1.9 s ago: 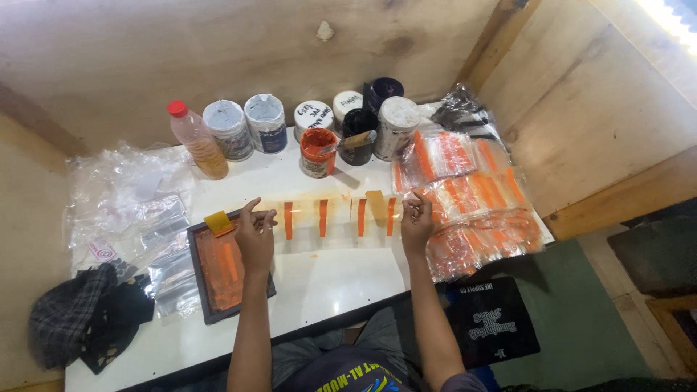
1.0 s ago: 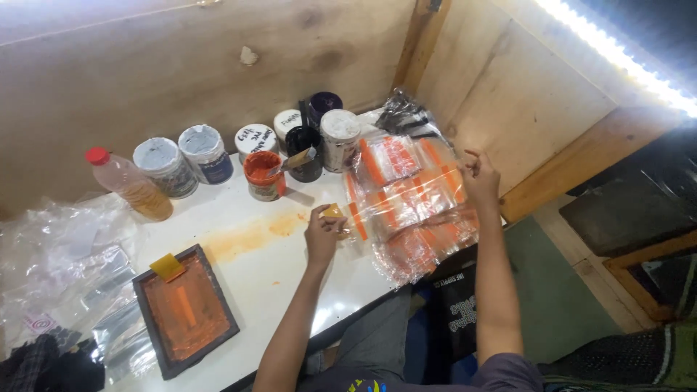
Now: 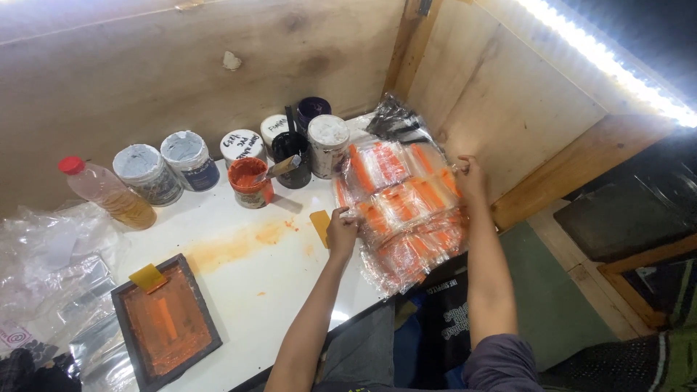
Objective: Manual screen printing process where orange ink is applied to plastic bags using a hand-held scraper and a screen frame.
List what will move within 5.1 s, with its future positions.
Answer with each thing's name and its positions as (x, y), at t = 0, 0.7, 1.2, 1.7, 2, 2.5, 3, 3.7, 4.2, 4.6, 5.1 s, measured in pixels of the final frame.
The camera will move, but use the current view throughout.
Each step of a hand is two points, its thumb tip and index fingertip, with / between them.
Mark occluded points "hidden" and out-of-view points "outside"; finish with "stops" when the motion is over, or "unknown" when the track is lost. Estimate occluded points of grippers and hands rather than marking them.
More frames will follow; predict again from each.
screen printing frame with orange ink: (166, 320) (166, 320) (166, 320) (166, 320) (166, 320) (172, 322) (187, 311) (307, 245) (322, 235) stops
small yellow scraper: (148, 279) (148, 279) (148, 279) (148, 279) (148, 279) (152, 281) (162, 273) (290, 211) (311, 199) stops
left hand: (359, 221)/(349, 210) (354, 206)/(357, 211) (353, 220)/(351, 211) (339, 244)/(351, 226) (284, 268)/(292, 240) (137, 351)/(129, 340) (161, 345)/(149, 344) (291, 266)/(282, 259) (298, 258)/(286, 248) (150, 328)/(113, 333) (122, 351)/(122, 345)
right hand: (455, 172)/(459, 158) (454, 169)/(459, 158) (463, 180)/(463, 168) (472, 192)/(464, 177) (432, 193)/(419, 182) (347, 240)/(334, 229) (346, 243)/(334, 234) (356, 243)/(341, 239) (354, 247)/(339, 242) (350, 249)/(333, 243) (348, 244)/(335, 240)

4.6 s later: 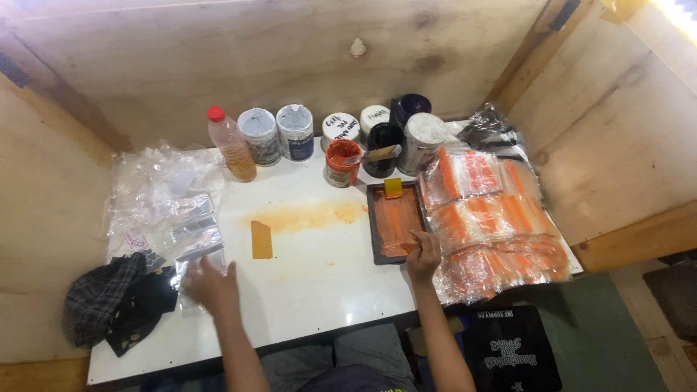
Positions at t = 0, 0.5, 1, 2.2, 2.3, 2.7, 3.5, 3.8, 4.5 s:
blank clear plastic strip: (199, 248) (200, 248) (200, 251) (301, 271) (301, 269) (304, 248) stops
left hand: (232, 264)/(205, 259) (211, 275)/(211, 270) (213, 268)/(205, 278) (264, 251)/(264, 250) (262, 246)/(260, 245) (257, 238)/(254, 241) (254, 241)/(250, 237) (252, 242)/(249, 237) (243, 252)/(245, 239)
right hand: (424, 243)/(410, 233) (422, 239)/(411, 231) (421, 242)/(407, 232) (345, 270)/(349, 269) (348, 261)/(351, 261) (342, 238)/(349, 238) (312, 252)/(310, 240) (316, 253)/(324, 231) (323, 249)/(330, 229)

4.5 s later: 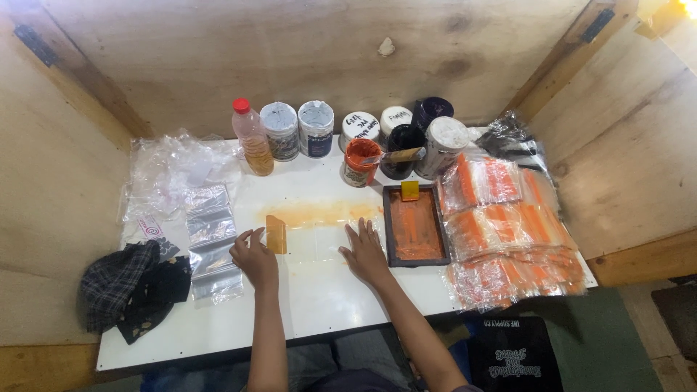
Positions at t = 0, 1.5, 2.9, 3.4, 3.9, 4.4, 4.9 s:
screen printing frame with orange ink: (415, 225) (415, 225) (370, 240) stops
small yellow scraper: (409, 191) (409, 191) (365, 201) (364, 201) (362, 203) (361, 221) (371, 259)
blank clear plastic strip: (320, 241) (321, 241) (304, 244) stops
left hand: (258, 246)/(262, 234) (325, 238)/(329, 225) (351, 257)/(344, 247) (350, 255)/(341, 243) (339, 261)/(343, 244) (342, 275)/(343, 245) (346, 270)/(346, 249)
right hand: (340, 248)/(347, 228) (358, 233)/(358, 218) (407, 251)/(412, 236) (406, 250)/(409, 235) (372, 208)/(367, 193) (372, 228)/(364, 218) (380, 265)/(373, 257)

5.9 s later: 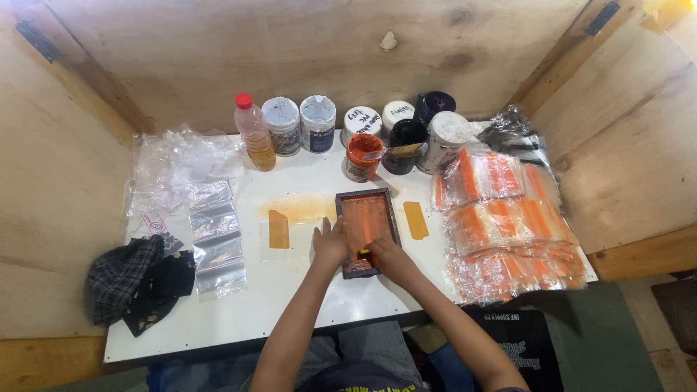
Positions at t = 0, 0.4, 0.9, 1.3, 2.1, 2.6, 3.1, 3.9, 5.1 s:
small yellow scraper: (365, 253) (367, 210) (352, 223) (365, 244) (366, 246) (361, 206) (354, 214) (366, 200) (360, 201)
right hand: (373, 256)/(366, 249) (368, 214)/(367, 210) (359, 230)/(351, 224) (371, 250)/(365, 246) (370, 250)/(367, 243) (366, 212)/(363, 206) (365, 214)/(356, 211) (367, 207)/(369, 197) (359, 205)/(361, 198)

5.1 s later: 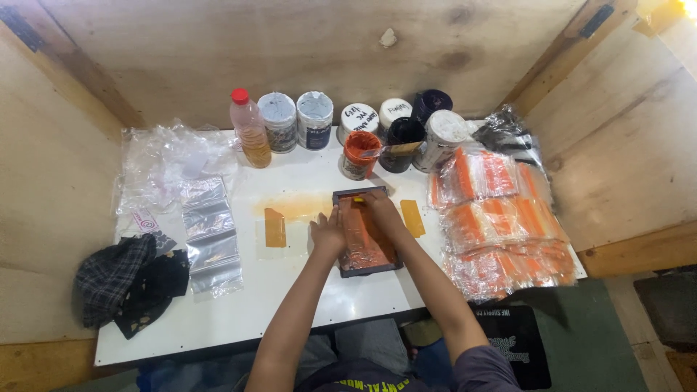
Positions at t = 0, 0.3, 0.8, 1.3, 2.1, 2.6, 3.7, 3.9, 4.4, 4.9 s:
small yellow scraper: (358, 200) (358, 207) (368, 249) (371, 200) (367, 245) (369, 206) (362, 204) (358, 224) (366, 235) (351, 210)
right hand: (357, 205)/(360, 197) (363, 209)/(359, 203) (374, 254)/(370, 247) (375, 203)/(373, 200) (368, 250)/(370, 248) (374, 217)/(377, 204) (371, 209)/(367, 204) (362, 231)/(361, 224) (371, 237)/(367, 231) (359, 210)/(352, 207)

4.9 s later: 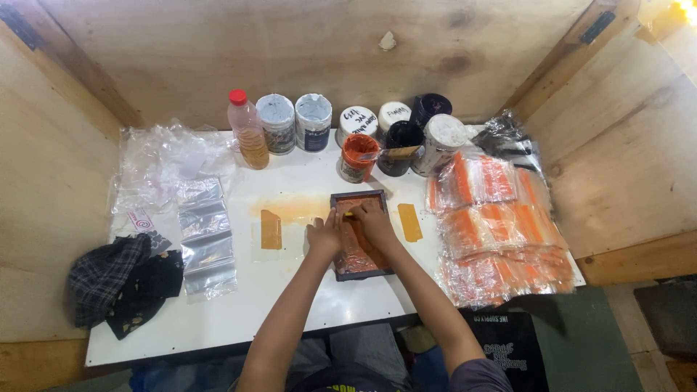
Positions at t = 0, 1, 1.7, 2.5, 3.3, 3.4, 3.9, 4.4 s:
small yellow scraper: (348, 215) (358, 202) (364, 252) (346, 222) (345, 205) (341, 202) (343, 229) (354, 239)
right hand: (357, 215)/(350, 212) (361, 204)/(360, 200) (370, 257)/(366, 251) (356, 225)/(348, 217) (349, 207)/(346, 205) (343, 206)/(343, 200) (344, 234)/(344, 229) (357, 249)/(353, 240)

